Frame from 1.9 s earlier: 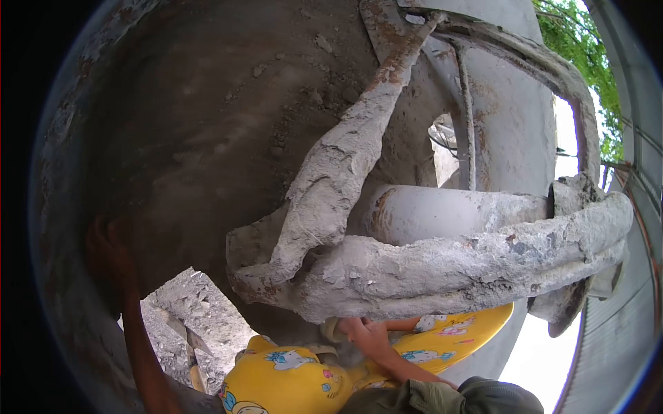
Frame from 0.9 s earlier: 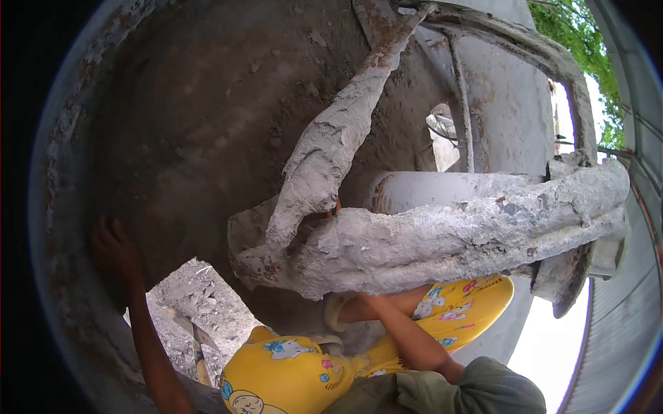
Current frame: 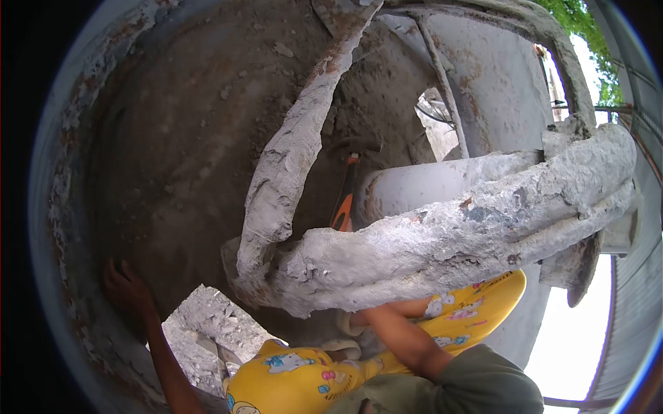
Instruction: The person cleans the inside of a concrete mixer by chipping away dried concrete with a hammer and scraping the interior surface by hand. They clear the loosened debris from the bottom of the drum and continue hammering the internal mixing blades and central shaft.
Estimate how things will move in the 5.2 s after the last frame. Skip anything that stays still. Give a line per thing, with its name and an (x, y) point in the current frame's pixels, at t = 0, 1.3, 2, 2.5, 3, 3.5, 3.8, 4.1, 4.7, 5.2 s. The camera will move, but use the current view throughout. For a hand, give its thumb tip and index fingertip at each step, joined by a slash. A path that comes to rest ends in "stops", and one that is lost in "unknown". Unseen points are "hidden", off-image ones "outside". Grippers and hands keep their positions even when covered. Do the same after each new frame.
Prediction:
orange and black handled hammer: (345, 202) (340, 201) (327, 222) (326, 210) (328, 171) (327, 198) (334, 183) (340, 189) (346, 209) (339, 206)
right hand: (318, 266)/(317, 274) (318, 259)/(318, 265) (322, 307)/(320, 313) (319, 252)/(319, 256) (324, 199)/(325, 203) (312, 191)/(313, 197) (321, 190)/(316, 200) (326, 204)/(323, 212) (324, 235)/(323, 241) (325, 236)/(325, 241)

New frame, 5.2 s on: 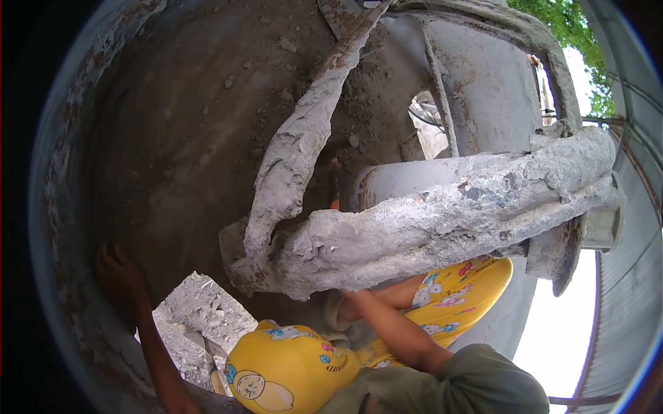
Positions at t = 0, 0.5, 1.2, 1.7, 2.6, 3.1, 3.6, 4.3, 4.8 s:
orange and black handled hammer: (336, 197) (342, 182) (351, 199) (344, 190) (295, 141) (322, 148) (324, 157) (320, 166) hidden
right hand: (321, 225)/(320, 231) (335, 200)/(333, 206) (337, 227)/(339, 231) (326, 230)/(335, 231) (287, 151)/(287, 153) (322, 177)/(333, 160) (334, 153)/(328, 135) (328, 152)/(331, 138) (315, 163)/(330, 147)

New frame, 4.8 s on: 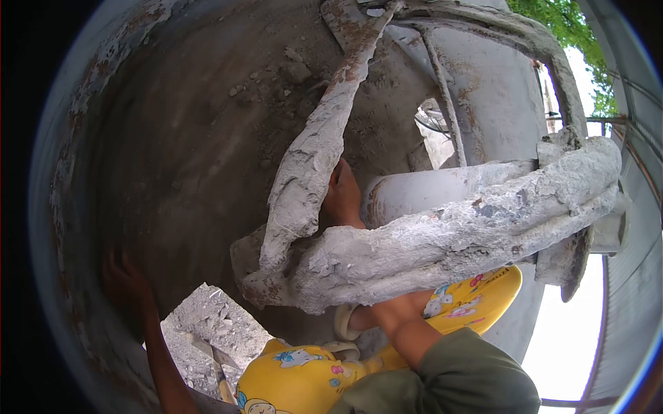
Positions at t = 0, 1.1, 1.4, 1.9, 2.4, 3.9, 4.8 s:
orange and black handled hammer: hidden (350, 167) (374, 191) (337, 205) stops
loose gray concrete debris: (287, 89) (287, 89) (287, 89) (287, 89) (287, 89) (226, 97) (141, 203)
left hand: (120, 254)/(108, 252) (123, 263)/(110, 262) (123, 260)/(112, 256) (271, 124)/(276, 103) (349, 132)/(360, 121) (283, 78)/(280, 64) (209, 194)/(200, 176)
right hand: (324, 174)/(339, 158) (324, 205)/(343, 186) (343, 259)/(339, 230) (648, 248)/(657, 219) (631, 174)/(611, 157) (628, 154)/(608, 151) (656, 150)/(615, 157)

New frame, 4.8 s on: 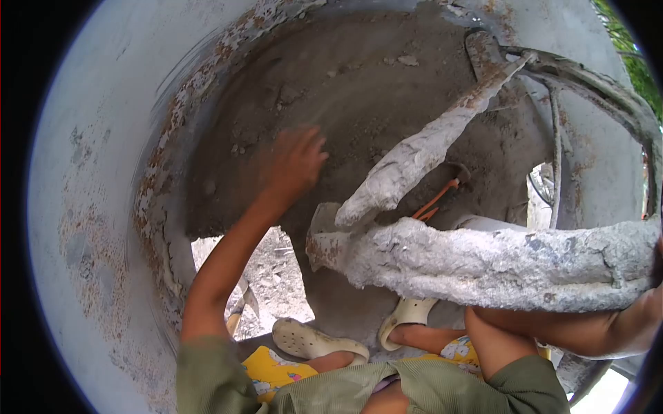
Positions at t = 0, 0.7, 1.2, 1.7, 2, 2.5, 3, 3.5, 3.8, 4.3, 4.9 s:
loose gray concrete debris: (259, 140) (265, 135) (265, 135) (265, 135) (265, 135) (240, 157) (223, 191) (221, 173) (229, 153) (215, 153) (205, 237)
left hand: (322, 157)/(321, 140) (433, 156)/(444, 153) (325, 187)/(328, 186) (373, 136)/(384, 117) (420, 135)/(413, 109) (284, 159)/(266, 139) (272, 208)/(257, 186) (253, 227)/(239, 206) (310, 151)/(306, 125) (253, 104)/(240, 94) (225, 219)/(220, 211)

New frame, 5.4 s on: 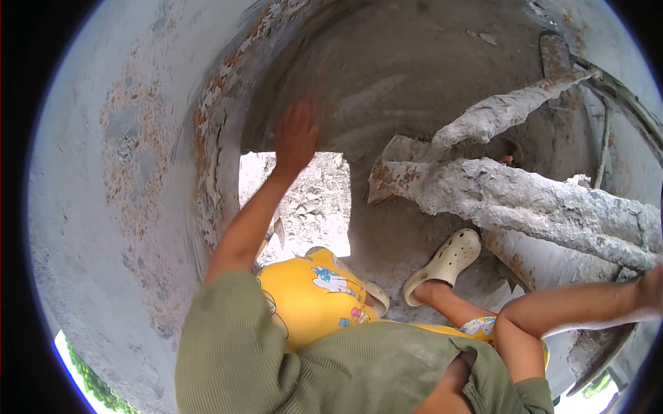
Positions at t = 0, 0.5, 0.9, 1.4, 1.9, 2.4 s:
orange and black handled hammer: (502, 160) (502, 160) (502, 160) (521, 206) (533, 248) (541, 405)
left hand: (314, 128)/(305, 106) (301, 170)/(299, 170) (309, 171)/(312, 166) (326, 194)/(322, 184) (265, 98)/(263, 98) unknown

